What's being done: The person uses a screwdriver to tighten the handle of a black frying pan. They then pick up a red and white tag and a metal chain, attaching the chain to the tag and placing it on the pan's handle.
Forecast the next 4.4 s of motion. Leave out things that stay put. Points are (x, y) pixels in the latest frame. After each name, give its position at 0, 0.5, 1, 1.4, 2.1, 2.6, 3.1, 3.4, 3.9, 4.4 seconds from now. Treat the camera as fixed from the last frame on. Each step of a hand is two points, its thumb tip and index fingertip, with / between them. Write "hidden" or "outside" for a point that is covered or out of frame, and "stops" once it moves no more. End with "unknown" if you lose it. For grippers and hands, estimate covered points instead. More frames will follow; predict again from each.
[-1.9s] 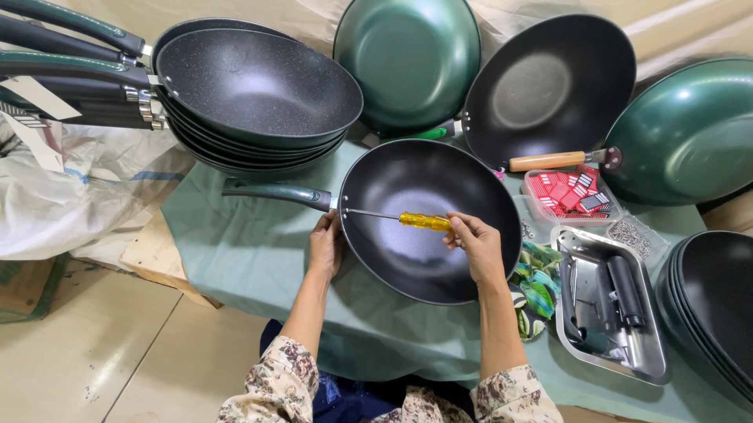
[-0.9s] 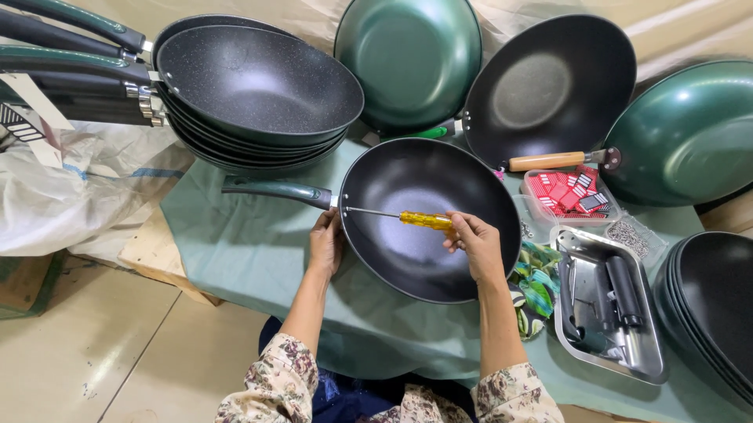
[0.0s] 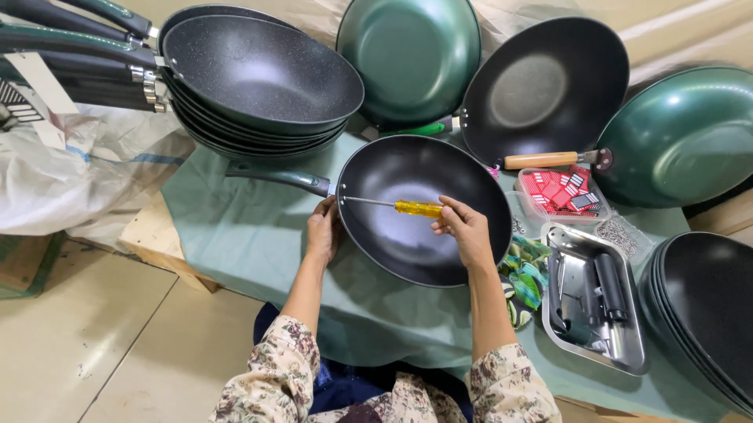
black frying pan with dark green handle: (424, 210) (420, 209) (430, 218) (430, 218) (433, 216) (438, 265) (449, 321) (452, 330) (440, 316) (417, 274)
yellow-handled screwdriver: (405, 207) (400, 205) (498, 243) (549, 319) (526, 300) (518, 325) stops
left hand: (340, 201)/(338, 198) (337, 199)/(338, 198) (362, 248)/(367, 247) (550, 334)/(566, 323) (488, 294)/(479, 263) (459, 362)/(465, 364) outside outside (306, 310)/(355, 284) (338, 296)/(313, 261)
right hand: (444, 209)/(441, 198) (438, 207)/(436, 200) (558, 281)/(563, 271) (578, 354)/(591, 348) (531, 323)/(530, 312) (524, 277)/(523, 265) (528, 272)/(524, 254) (541, 296)/(540, 278) (537, 366)/(558, 332) (431, 396)/(451, 344)

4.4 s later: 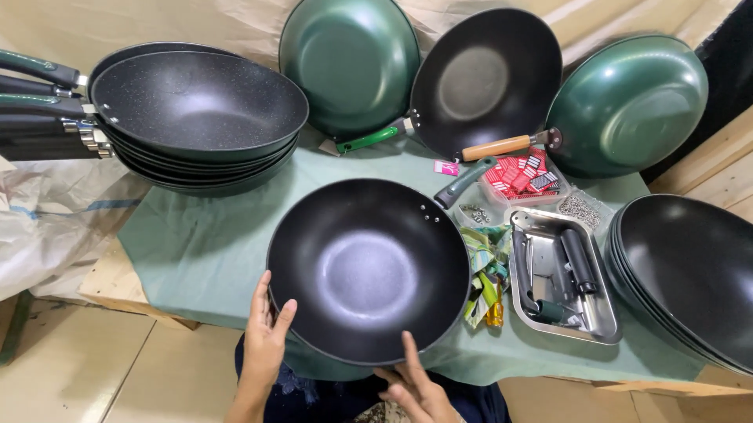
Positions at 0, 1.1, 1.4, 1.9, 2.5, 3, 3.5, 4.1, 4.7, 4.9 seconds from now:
black frying pan with dark green handle: (368, 271) (374, 217) (374, 217) (357, 228) (350, 216) (346, 222) stops
red and white striped tag: hidden hidden hidden hidden hidden (500, 170) (483, 177) (482, 179) (474, 218) (459, 243)
small metal ball chain: hidden hidden hidden hidden hidden hidden hidden (575, 197) (505, 227) (499, 252)
left hand: (291, 304)/(266, 274) (288, 216)/(288, 193) (436, 162)/(450, 156) (506, 194)/(505, 179) (500, 221)/(501, 207) (496, 155)/(496, 173) (489, 172)/(490, 164) (484, 177)/(488, 169) (484, 214)/(485, 207) (468, 238)/(470, 230)
right hand: (393, 386)/(409, 334) (416, 312)/(404, 282) (539, 231)/(532, 216) (531, 175)/(528, 167) (511, 189)/(513, 172) (508, 176)/(503, 168) (578, 206)/(580, 204) (580, 190)/(585, 194) (515, 216)/(511, 218) (505, 239)/(499, 240)

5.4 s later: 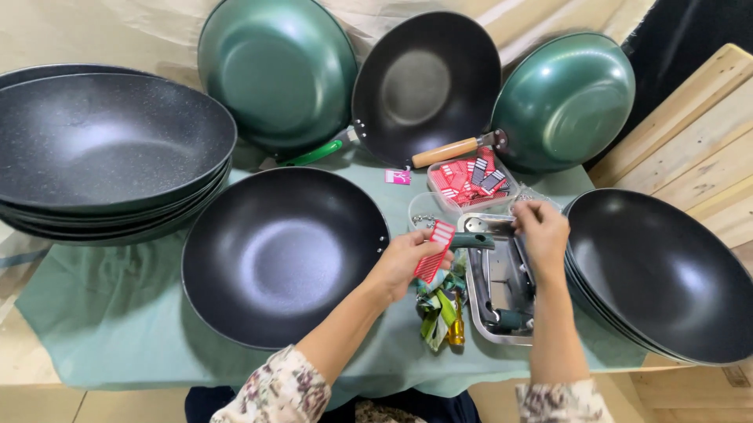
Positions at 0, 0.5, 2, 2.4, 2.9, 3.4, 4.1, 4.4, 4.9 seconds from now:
red and white striped tag: (434, 251) (460, 220) (438, 251) (409, 283) (415, 299) (426, 300) (425, 324) (422, 321) (413, 310)
small metal ball chain: (516, 211) (517, 201) (470, 250) (443, 289) (456, 299) (475, 299) (473, 332) (469, 331) (441, 325)
left hand: (443, 246)/(445, 237) (467, 213)/(467, 206) (457, 260)/(450, 235) (420, 296)/(426, 270) (431, 312)/(433, 285) (447, 313)/(439, 287) (451, 346)/(447, 314) (445, 336)/(444, 312) (436, 320)/(433, 299)
right hand: (516, 205)/(516, 211) (531, 203)/(530, 203) (477, 247)/(472, 245) (454, 289)/(446, 288) (470, 299)/(464, 300) (499, 303)/(492, 304) (503, 330)/(495, 336) (498, 330)/(487, 334) (450, 331)/(455, 319)

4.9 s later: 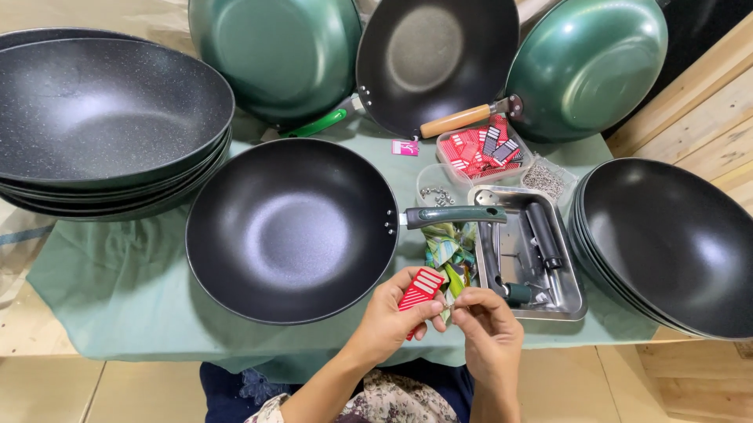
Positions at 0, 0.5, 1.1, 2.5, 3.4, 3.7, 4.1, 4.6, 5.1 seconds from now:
red and white striped tag: (420, 294) (414, 294) (410, 294) (413, 296) (410, 283) (428, 300) (425, 312) (430, 325) (427, 320)
left hand: (444, 304)/(440, 282) (439, 297)/(429, 279) (434, 304)/(424, 277) (414, 272)/(421, 281) (402, 281)/(387, 253) (427, 309)/(433, 287) (426, 303)/(432, 295) (434, 306)/(438, 315) (428, 299)/(433, 303)
right hand: (458, 314)/(463, 302) (445, 311)/(449, 300) (441, 312)/(439, 303) (554, 200)/(555, 181) (438, 299)/(432, 300) (439, 300)/(436, 301) (458, 297)/(447, 288) (452, 303)/(445, 292) (445, 306)/(441, 299)

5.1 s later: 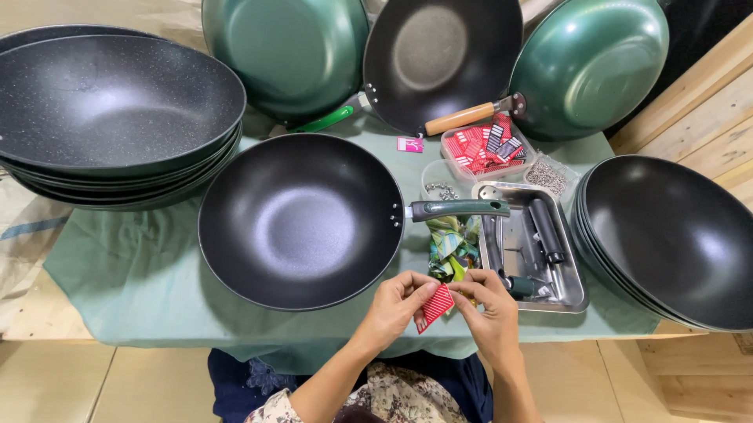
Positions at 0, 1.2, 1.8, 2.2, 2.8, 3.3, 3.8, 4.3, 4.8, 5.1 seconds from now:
red and white striped tag: (433, 307) (434, 310) (425, 320) (441, 302) (481, 239) (478, 230) (475, 222) (473, 228) (472, 234) (469, 234)
small metal ball chain: (448, 288) (448, 294) (449, 300) (457, 276) (490, 240) (479, 225) stops
left hand: (434, 286)/(439, 290) (439, 296)/(447, 289) (446, 301)/(445, 301) (451, 278)/(448, 278) (476, 227)/(474, 227) (468, 217)/(465, 219) (469, 217)/(465, 217) (472, 212)/(469, 212) stops
right hand: (451, 294)/(447, 287) (450, 301)/(453, 291) (451, 305)/(454, 297) (461, 282)/(454, 273) (489, 247)/(486, 242) (494, 222)/(493, 219) (480, 213)/(488, 207) (481, 216)/(495, 203) (477, 214)/(483, 208) (479, 219)/(476, 219)

